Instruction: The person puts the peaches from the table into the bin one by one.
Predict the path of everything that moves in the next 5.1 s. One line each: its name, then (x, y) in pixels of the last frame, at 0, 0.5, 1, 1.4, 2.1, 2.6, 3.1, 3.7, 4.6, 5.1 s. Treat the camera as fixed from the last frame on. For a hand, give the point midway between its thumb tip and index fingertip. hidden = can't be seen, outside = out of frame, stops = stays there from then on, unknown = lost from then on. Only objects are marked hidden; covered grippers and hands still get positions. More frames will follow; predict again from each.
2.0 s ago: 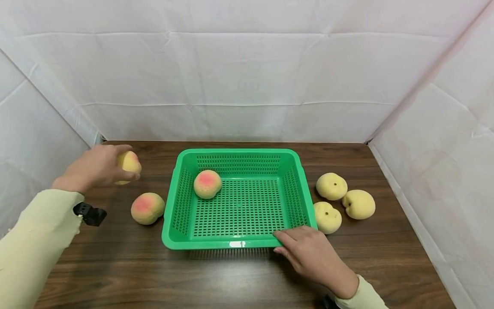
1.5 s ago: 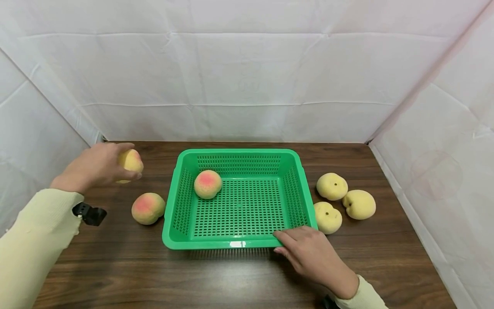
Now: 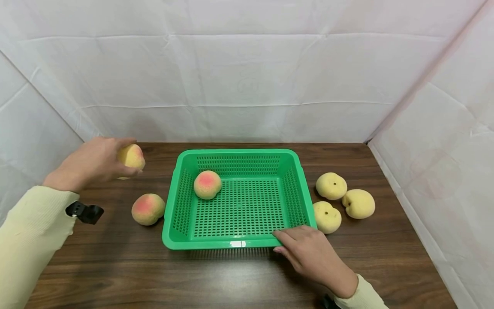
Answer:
yellow peach with pink blush: (130, 160) (136, 160) (140, 159) (144, 159) (148, 160) (152, 160) (153, 160) (155, 160) (160, 161) (164, 161)
left hand: (146, 161) (151, 164) (156, 163) (157, 167) (163, 166) (166, 166) (169, 165) (170, 166) (177, 163) (181, 162)

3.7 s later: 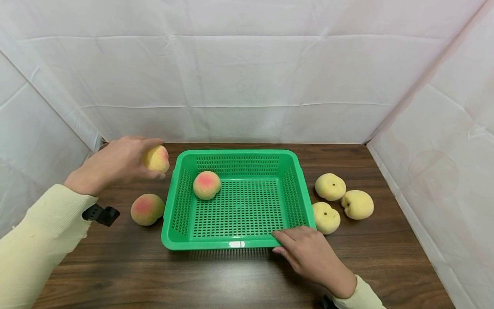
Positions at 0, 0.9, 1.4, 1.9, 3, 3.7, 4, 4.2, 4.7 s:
yellow peach with pink blush: (155, 160) (160, 161) (163, 161) (167, 161) (174, 160) (179, 160) (181, 159) (182, 158) (187, 157)
left hand: (169, 166) (177, 163) (181, 162) (182, 161) (188, 163) (192, 162) (194, 160) (195, 160) (198, 159)

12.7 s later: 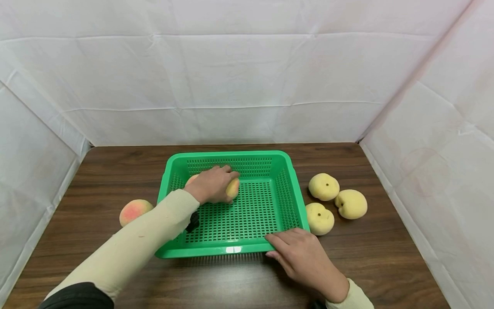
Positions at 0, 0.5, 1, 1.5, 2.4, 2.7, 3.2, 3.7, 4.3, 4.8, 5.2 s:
left hand: (239, 188) (239, 184) (242, 181) (236, 176) (199, 167) (181, 167) (158, 181) (161, 204) (158, 210) stops

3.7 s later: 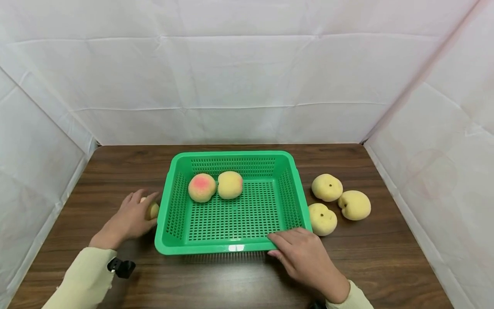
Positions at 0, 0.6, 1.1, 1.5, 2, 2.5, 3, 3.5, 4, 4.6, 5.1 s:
yellow peach with pink blush: (144, 212) (144, 212) (144, 212) (145, 212) (144, 212) (144, 214) (140, 213) (134, 208) (129, 207) (124, 204) (124, 199)
left hand: (165, 203) (162, 208) (163, 208) (163, 208) (161, 207) (160, 210) (157, 210) (152, 206) (147, 205) (142, 204) (141, 200)

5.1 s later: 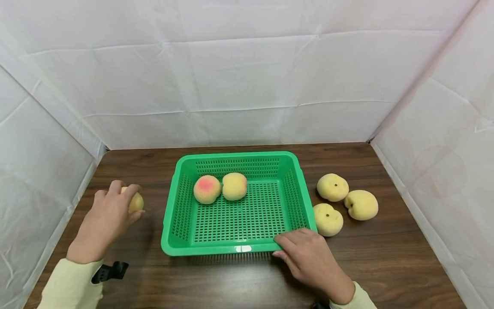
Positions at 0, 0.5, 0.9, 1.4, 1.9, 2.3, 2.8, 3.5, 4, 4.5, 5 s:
yellow peach with pink blush: (130, 201) (134, 194) (141, 189) (151, 183) (161, 178) (169, 176) (179, 172) (196, 167) (208, 164) (218, 162) (229, 160)
left hand: (148, 202) (151, 196) (157, 190) (165, 186) (176, 182) (184, 180) (192, 179) (209, 173) (221, 170) (229, 168) (241, 167)

